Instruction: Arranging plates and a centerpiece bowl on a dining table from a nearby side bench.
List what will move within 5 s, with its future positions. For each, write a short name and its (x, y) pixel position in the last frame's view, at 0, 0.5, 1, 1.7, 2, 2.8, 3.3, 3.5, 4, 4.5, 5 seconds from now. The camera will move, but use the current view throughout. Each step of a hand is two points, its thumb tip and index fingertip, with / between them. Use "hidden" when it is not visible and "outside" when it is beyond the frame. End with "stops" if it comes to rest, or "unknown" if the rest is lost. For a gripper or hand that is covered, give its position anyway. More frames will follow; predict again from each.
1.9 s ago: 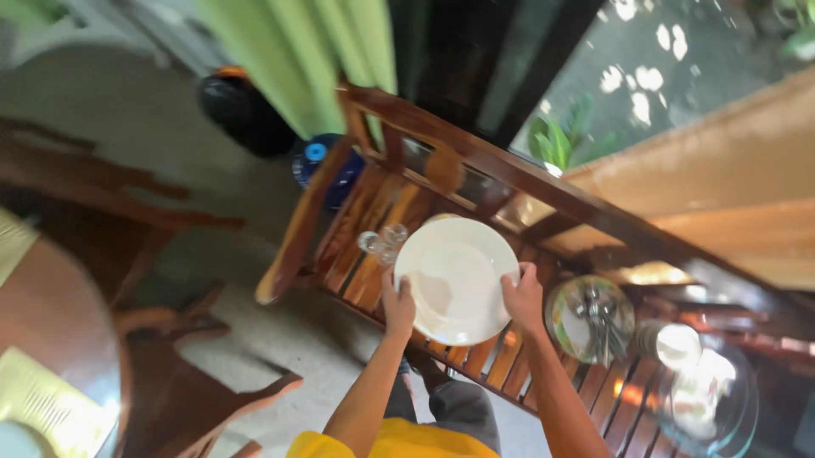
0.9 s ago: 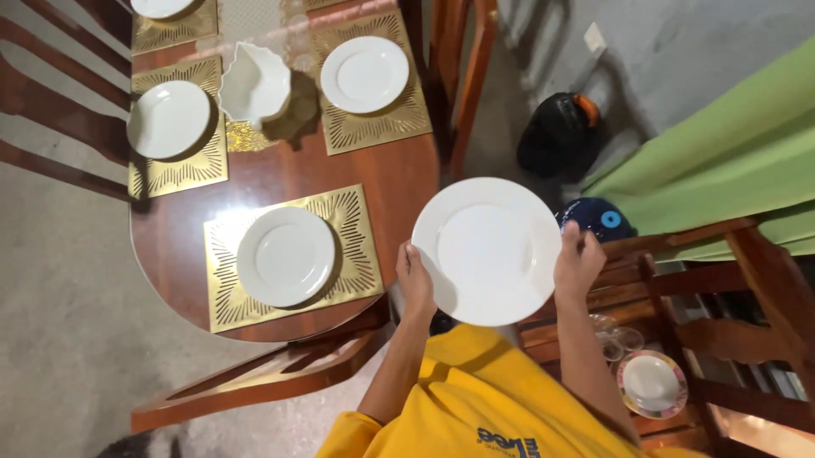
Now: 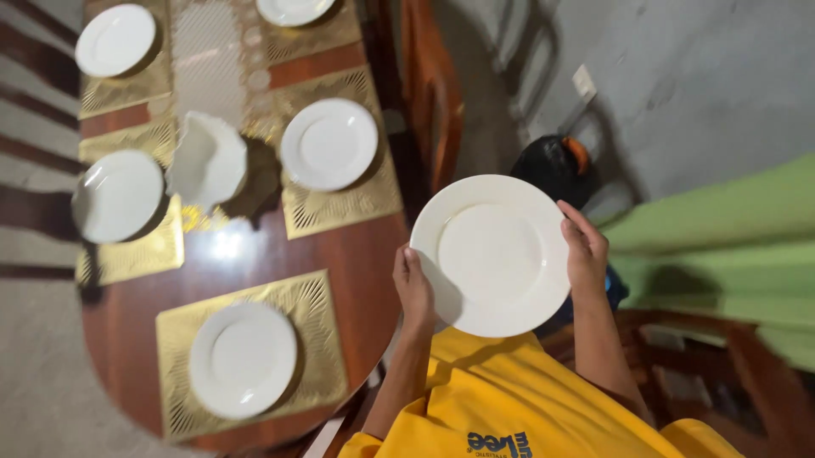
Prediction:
white round dinner plate: (490, 256) (588, 91) outside outside outside outside outside outside outside outside outside
left hand: (407, 248)/(423, 243) (530, 86)/(511, 82) (489, 2)/(467, 1) outside outside outside outside outside outside outside outside
right hand: (562, 220)/(560, 202) (665, 64)/(660, 52) outside outside outside outside outside outside outside outside outside

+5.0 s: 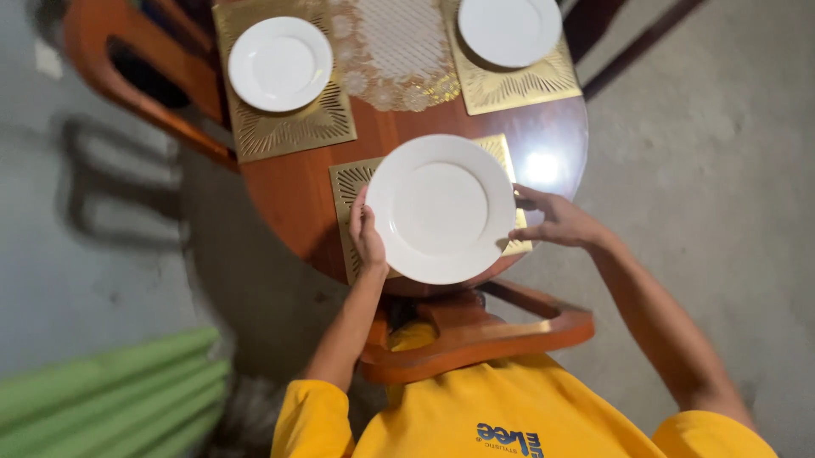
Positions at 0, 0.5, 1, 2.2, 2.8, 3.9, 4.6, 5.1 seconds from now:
left hand: (365, 203)/(364, 184) (422, 225)/(387, 189) (429, 238)/(383, 193) (417, 265)/(379, 200) (395, 258)/(350, 214) (365, 250)/(351, 234) (371, 291)/(364, 254) (368, 290)/(365, 260)
right hand: (513, 234)/(510, 181) (501, 234)/(498, 174) (488, 238)/(490, 181) (488, 242)/(495, 187) (506, 226)/(525, 199) (528, 216)/(537, 212) (525, 256)/(532, 218) (531, 249)/(535, 227)

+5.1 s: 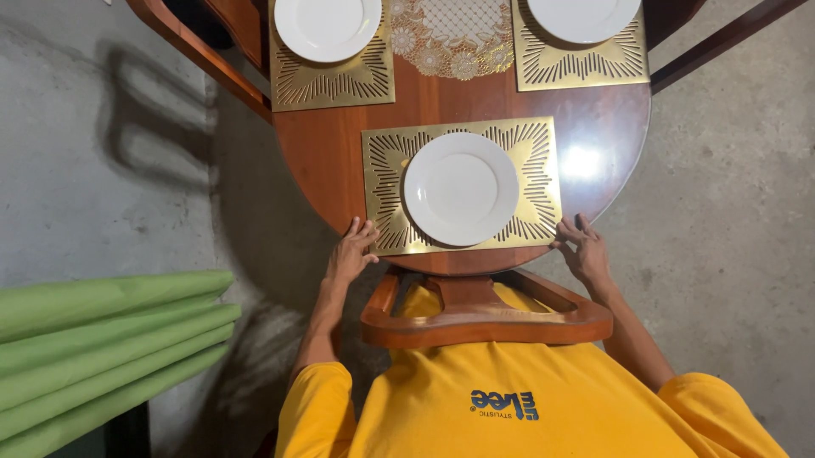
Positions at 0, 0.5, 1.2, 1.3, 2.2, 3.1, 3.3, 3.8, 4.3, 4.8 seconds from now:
left hand: (377, 259)/(379, 229) (376, 260)/(375, 228) (376, 261)/(375, 229) (376, 260)/(376, 228) (374, 260)/(374, 235) (373, 260)/(373, 235) (383, 258)/(374, 222) (398, 253)/(378, 210) (423, 238)/(400, 181) (419, 230)/(399, 181)
right hand: (550, 243)/(558, 221) (537, 242)/(557, 212) (547, 238)/(555, 213) (549, 236)/(556, 210) (553, 254)/(557, 223) (558, 249)/(552, 226) (549, 238)/(554, 228) (524, 213)/(540, 187) (508, 206)/(514, 182) (509, 209)/(513, 181)

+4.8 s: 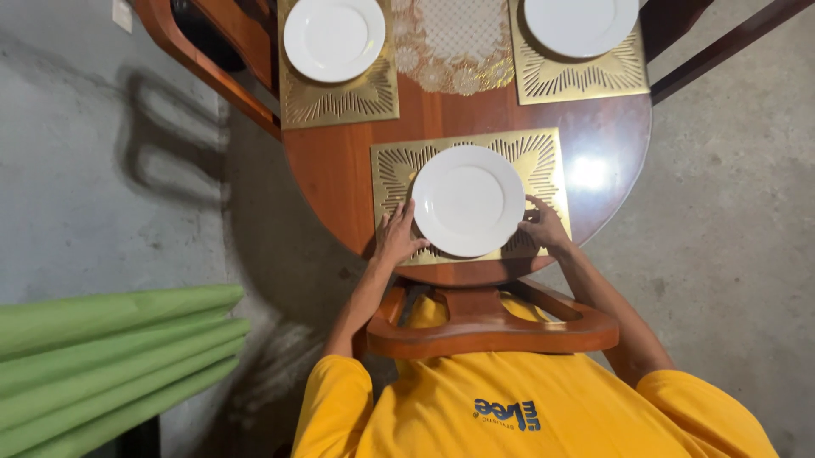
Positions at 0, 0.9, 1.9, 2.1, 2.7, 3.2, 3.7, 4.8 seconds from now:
left hand: (431, 244)/(409, 196) (441, 233)/(428, 181) (445, 211)/(425, 157) (449, 205)/(429, 147) (661, 301)/(629, 229) outside/(809, 136) outside outside
right hand: (520, 223)/(523, 194) (543, 212)/(536, 202) (542, 181)/(542, 189) (556, 189)/(565, 187) (702, 202)/(712, 163) outside outside outside

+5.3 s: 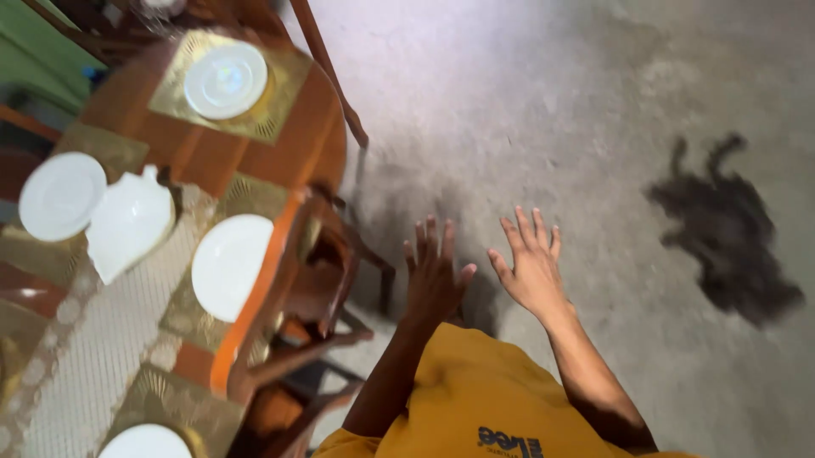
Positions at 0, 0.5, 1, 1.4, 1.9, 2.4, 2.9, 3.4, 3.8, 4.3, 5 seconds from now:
left hand: (472, 269)/(446, 223) (457, 123)/(429, 85) outside outside outside outside outside outside outside outside outside
right hand: (492, 254)/(505, 220) (469, 104)/(476, 74) outside outside outside outside outside outside outside outside outside

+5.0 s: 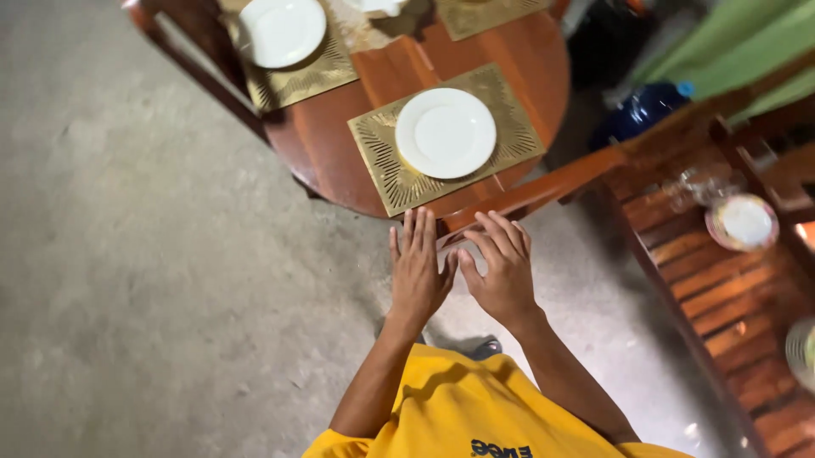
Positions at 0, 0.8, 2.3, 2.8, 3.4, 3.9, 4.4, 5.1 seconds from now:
white leaf-shaped bowl: (376, 5) (376, 5) (376, 5) (376, 5) outside outside outside outside
left hand: (453, 251)/(428, 212) (272, 166)/(239, 127) outside outside outside outside outside outside
right hand: (463, 253)/(468, 234) (311, 158)/(328, 116) outside outside (378, 7)/(401, 16) outside outside outside

